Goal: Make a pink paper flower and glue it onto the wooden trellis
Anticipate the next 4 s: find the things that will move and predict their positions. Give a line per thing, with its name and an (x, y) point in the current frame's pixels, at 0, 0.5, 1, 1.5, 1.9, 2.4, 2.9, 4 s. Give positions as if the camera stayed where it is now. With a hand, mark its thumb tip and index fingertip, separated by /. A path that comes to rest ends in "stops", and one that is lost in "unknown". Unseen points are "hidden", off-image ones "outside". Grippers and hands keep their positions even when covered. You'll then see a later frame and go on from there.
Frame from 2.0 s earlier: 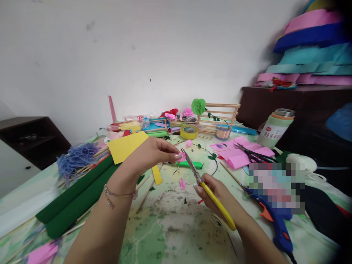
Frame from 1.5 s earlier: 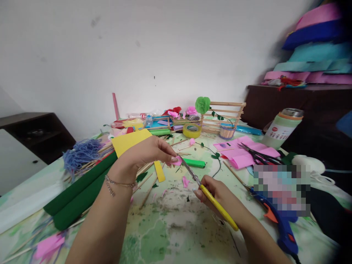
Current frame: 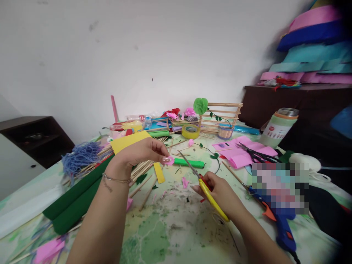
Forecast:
scissors with yellow and red handles: (201, 183) (199, 180) (196, 177) (210, 176) stops
pink paper flower cutout: (169, 160) (178, 154) (183, 164) (190, 177) (190, 178) (190, 181) (191, 179) (195, 179)
left hand: (169, 161)/(169, 159) (181, 155)/(179, 152) (185, 166)/(185, 164) (189, 181)/(194, 178) (189, 176)/(191, 179) (190, 176)/(188, 178) (188, 176)/(186, 180) (194, 180)/(183, 180)
right hand: (191, 187)/(205, 188) (194, 185)/(199, 177) (200, 179)/(200, 166) (190, 174)/(191, 176) (196, 181)/(193, 172) (192, 183)/(202, 190) (194, 185)/(190, 178) (196, 183)/(200, 169)

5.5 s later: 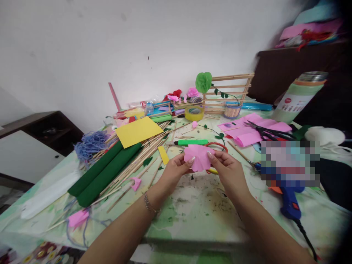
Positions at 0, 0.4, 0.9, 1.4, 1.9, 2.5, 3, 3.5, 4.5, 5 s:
scissors with yellow and red handles: (215, 154) (215, 154) (215, 154) (215, 154) (215, 154) (215, 154) (204, 160) (200, 164) (154, 181) (149, 181)
pink paper flower cutout: (199, 158) (195, 161) (194, 164) (195, 156) (195, 155) (189, 155) (186, 155) (184, 150) (158, 138) (171, 143)
left hand: (197, 158)/(196, 157) (191, 155)/(191, 155) (191, 155)/(191, 156) (192, 153)/(189, 165) (189, 152)/(186, 165) (185, 151)/(179, 166) (181, 151)/(176, 166) (178, 149)/(176, 165) (151, 140)/(154, 157) (164, 145)/(164, 162)
right hand: (207, 153)/(206, 154) (205, 155)/(204, 164) (200, 160)/(199, 164) (202, 158)/(198, 159) (203, 157)/(200, 158) (211, 159)/(206, 150) (213, 164)/(207, 151) (211, 165)/(210, 154) (207, 199)/(189, 162) (201, 195)/(187, 162)

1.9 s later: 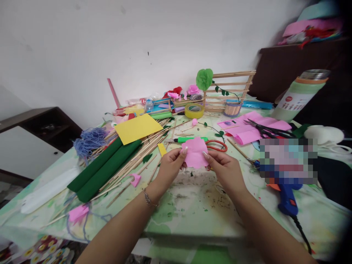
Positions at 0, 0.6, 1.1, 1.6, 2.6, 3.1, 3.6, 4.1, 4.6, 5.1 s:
scissors with yellow and red handles: (213, 151) (213, 151) (206, 156) (202, 160) (173, 172) (171, 171) (170, 172) (170, 172) (172, 172) (173, 171)
pink paper flower cutout: (195, 153) (189, 152) (186, 152) (184, 147) (159, 135) (171, 140) (171, 140) (172, 140) (170, 140) (169, 139)
left hand: (189, 149)/(185, 162) (185, 148)/(178, 163) (181, 148)/(176, 163) (178, 146)/(176, 162) (151, 137)/(154, 154) (165, 142)/(164, 159) (164, 141)/(163, 159) (165, 141)/(165, 160) (164, 141)/(164, 158) (164, 140)/(164, 157)
right hand: (203, 155)/(200, 155) (211, 157)/(206, 147) (213, 162)/(207, 149) (210, 163)/(210, 151) (206, 195)/(189, 159) (201, 191)/(187, 160) (200, 187)/(186, 161) (199, 186)/(186, 162) (194, 180)/(186, 166) (189, 181)/(190, 166)

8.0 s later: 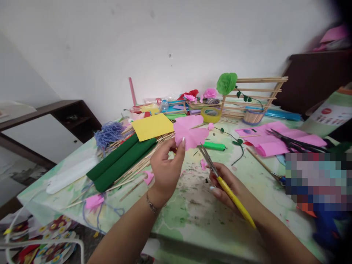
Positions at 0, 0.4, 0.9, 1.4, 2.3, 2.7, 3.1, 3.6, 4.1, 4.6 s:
scissors with yellow and red handles: (218, 177) (220, 175) (220, 176) (220, 176) (220, 177) (220, 177) (220, 177) (250, 160) (255, 164) (251, 166)
pink paper flower cutout: (190, 131) (202, 139) (200, 139) (198, 139) (197, 141) (196, 141) (193, 139) (210, 151) (216, 157) (215, 163)
left hand: (184, 143)/(183, 144) (197, 152)/(197, 153) (195, 149)/(195, 152) (196, 147)/(194, 145) (197, 148)/(193, 153) (198, 148)/(193, 152) (197, 145)/(193, 152) (211, 160)/(209, 163) (218, 164)/(212, 168) (217, 163)/(207, 170)
right hand: (209, 188)/(207, 169) (213, 184)/(208, 168) (213, 182)/(207, 169) (210, 183)/(210, 174) (209, 186)/(210, 176) (207, 185)/(210, 174) (208, 184)/(211, 174) (240, 158)/(236, 154) (231, 163)/(237, 154) (228, 167)/(235, 152)

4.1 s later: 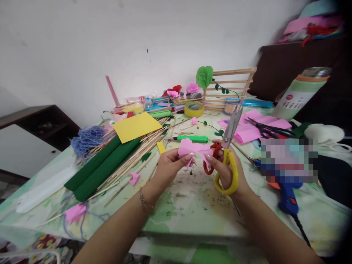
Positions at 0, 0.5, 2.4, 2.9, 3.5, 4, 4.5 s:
scissors with yellow and red handles: (226, 151) (223, 154) (228, 149) (199, 167) stops
pink paper flower cutout: (193, 150) (192, 155) (194, 152) (167, 133) (174, 141) stops
small pink paper petal piece: hidden (207, 158) (208, 169) hidden hidden hidden hidden
left hand: (194, 156)/(191, 160) (194, 155)/(187, 163) (191, 152)/(190, 160) (162, 139)/(166, 141) (167, 141)/(169, 143) (162, 137)/(168, 140) (164, 138)/(170, 144)
right hand: (205, 154)/(212, 144) (203, 157)/(210, 143) (210, 149)/(220, 141) (194, 174)/(188, 164) (199, 175)/(190, 165) (197, 177)/(188, 167) (196, 177)/(188, 166)

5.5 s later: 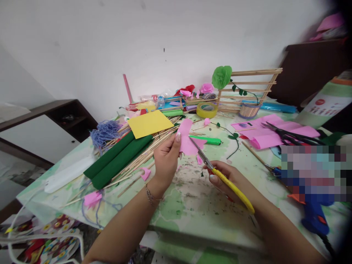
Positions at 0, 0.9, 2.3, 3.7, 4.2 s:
scissors with yellow and red handles: (213, 170) (224, 161) (212, 176) (215, 173) (216, 172)
pink paper flower cutout: (188, 140) (187, 142) (184, 138) (194, 144) (196, 144)
small pink paper petal piece: hidden (206, 129) (213, 157) stops
left hand: (180, 136)/(184, 135) (183, 136)/(185, 135) (178, 140)/(173, 150) (190, 144)/(185, 153) (192, 146)/(186, 154)
right hand: (205, 179)/(205, 171) (218, 161)/(213, 162) (209, 189)/(201, 173) (213, 180)/(205, 172) (215, 180)/(204, 170)

